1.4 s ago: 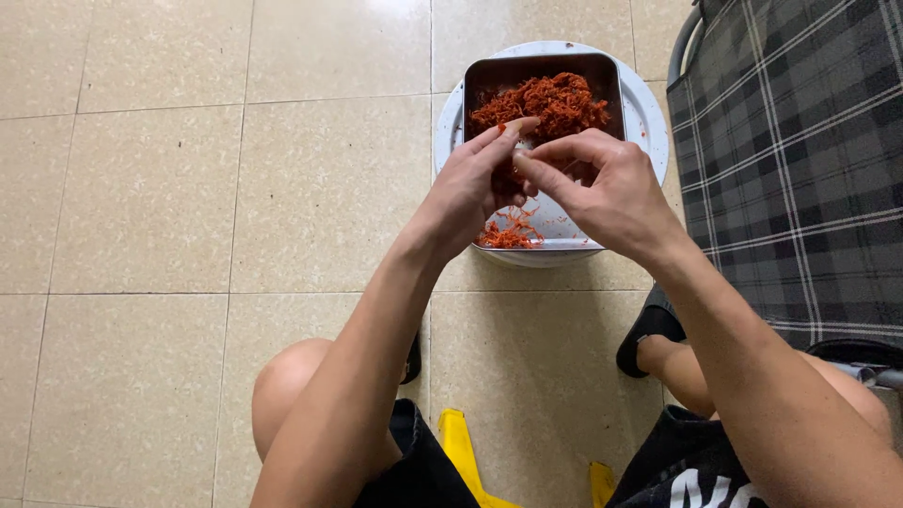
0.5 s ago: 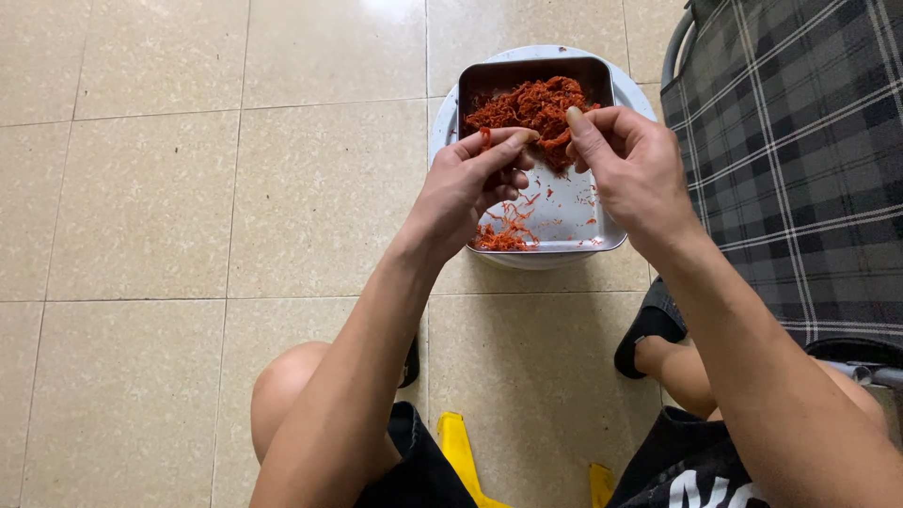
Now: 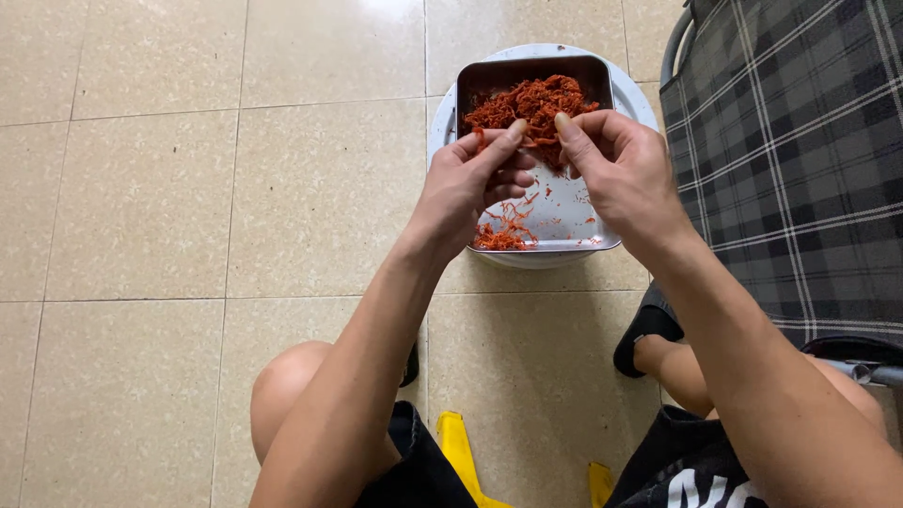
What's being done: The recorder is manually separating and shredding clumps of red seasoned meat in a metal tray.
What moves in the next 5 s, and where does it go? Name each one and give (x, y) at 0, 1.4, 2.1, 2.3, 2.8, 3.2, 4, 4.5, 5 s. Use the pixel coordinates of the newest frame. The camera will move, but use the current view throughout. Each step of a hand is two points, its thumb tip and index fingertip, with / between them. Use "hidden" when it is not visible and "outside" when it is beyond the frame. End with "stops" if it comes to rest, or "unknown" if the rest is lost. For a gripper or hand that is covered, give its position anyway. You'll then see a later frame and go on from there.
clump of red seasoned meat: (546, 143) (539, 150) (548, 146) (549, 152) (536, 140) (522, 124) (519, 151) (515, 153) (513, 158)
left hand: (513, 129)/(525, 142) (502, 124)/(513, 140) (512, 148)/(528, 140) (526, 147)/(539, 154) (511, 139)/(525, 133) (505, 134)/(518, 126) (513, 155)/(526, 160) (507, 153)/(522, 161) (507, 159)/(518, 166)
right hand: (564, 124)/(558, 140) (553, 141)/(551, 146) (558, 129)/(551, 135) (554, 134)/(547, 132) (553, 138)/(552, 137) (541, 137)/(543, 127) (529, 146)/(523, 162) (526, 149)/(520, 156) (523, 151)/(527, 154)

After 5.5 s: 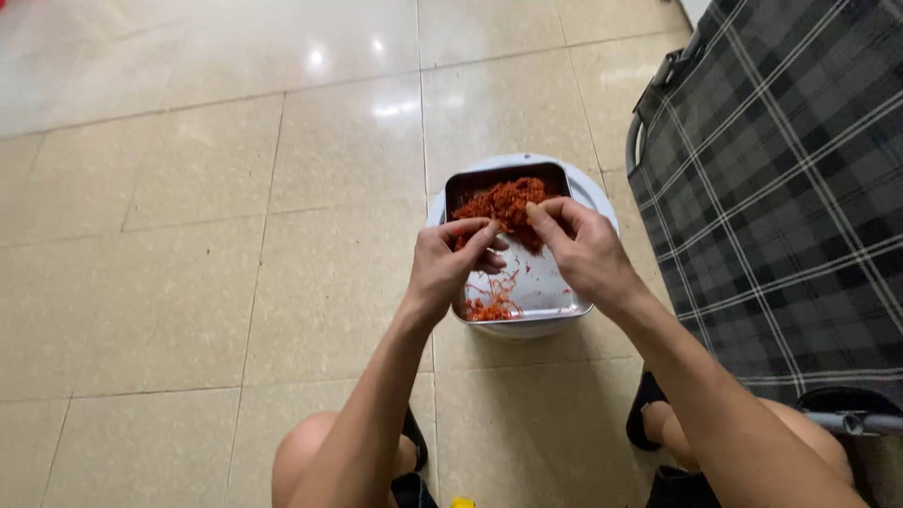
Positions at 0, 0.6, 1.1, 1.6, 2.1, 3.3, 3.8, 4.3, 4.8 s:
clump of red seasoned meat: (522, 226) (517, 237) (531, 230) (518, 234) (516, 230) (527, 233) (516, 239) stops
left hand: (491, 227)/(499, 224) (515, 237)/(521, 232) (507, 230)/(513, 227) (509, 228)/(518, 229) (506, 226)/(514, 226) (510, 232)/(519, 234) (512, 240)/(519, 238) stops
right hand: (530, 215)/(524, 226) (520, 227)/(525, 227) (547, 216)/(537, 230) (546, 237)/(544, 236) (556, 271)/(549, 256) (534, 232)/(531, 236) (517, 232)/(522, 236) (510, 232)/(517, 239) (516, 228)/(514, 235)

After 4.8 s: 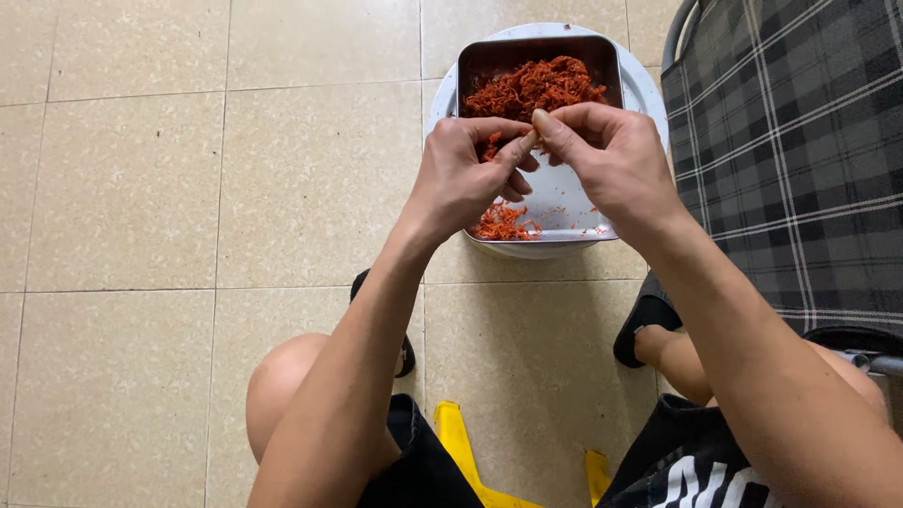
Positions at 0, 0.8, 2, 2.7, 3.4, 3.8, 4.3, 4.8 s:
left hand: (531, 137)/(538, 132) (529, 141)/(539, 137) (522, 130)/(522, 138) (534, 129)/(541, 136) (535, 142)/(539, 144) (539, 138)/(542, 139) (536, 154)/(523, 162) (522, 115)/(541, 142)
right hand: (543, 120)/(536, 129) (537, 127)/(535, 135) (559, 123)/(543, 135) (554, 131)/(543, 140) (547, 131)/(543, 137) (554, 131)/(545, 143) (553, 151)/(560, 152) (562, 133)/(542, 146)

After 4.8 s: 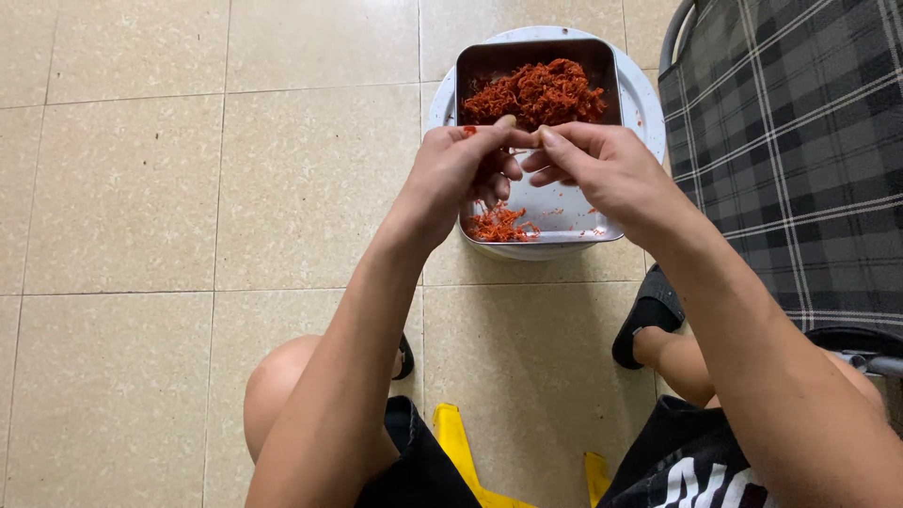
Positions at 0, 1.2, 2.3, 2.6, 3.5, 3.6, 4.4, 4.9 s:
clump of red seasoned meat: (533, 137) (527, 131) (539, 129) (534, 125) (547, 121) (543, 123) (514, 149) (510, 136)
left hand: (506, 120)/(527, 146) (517, 136)/(529, 131) (513, 130)/(527, 128) (513, 128)/(522, 125) (516, 113)/(522, 126) (517, 119)/(523, 125) (508, 146)/(521, 148) (501, 132)/(512, 130)
right hand: (546, 137)/(528, 150) (538, 131)/(527, 130) (553, 117)/(538, 120) (553, 110)/(535, 116) (575, 103)/(556, 110) (573, 99)/(555, 110) (518, 127)/(520, 129) (513, 116)/(513, 124)

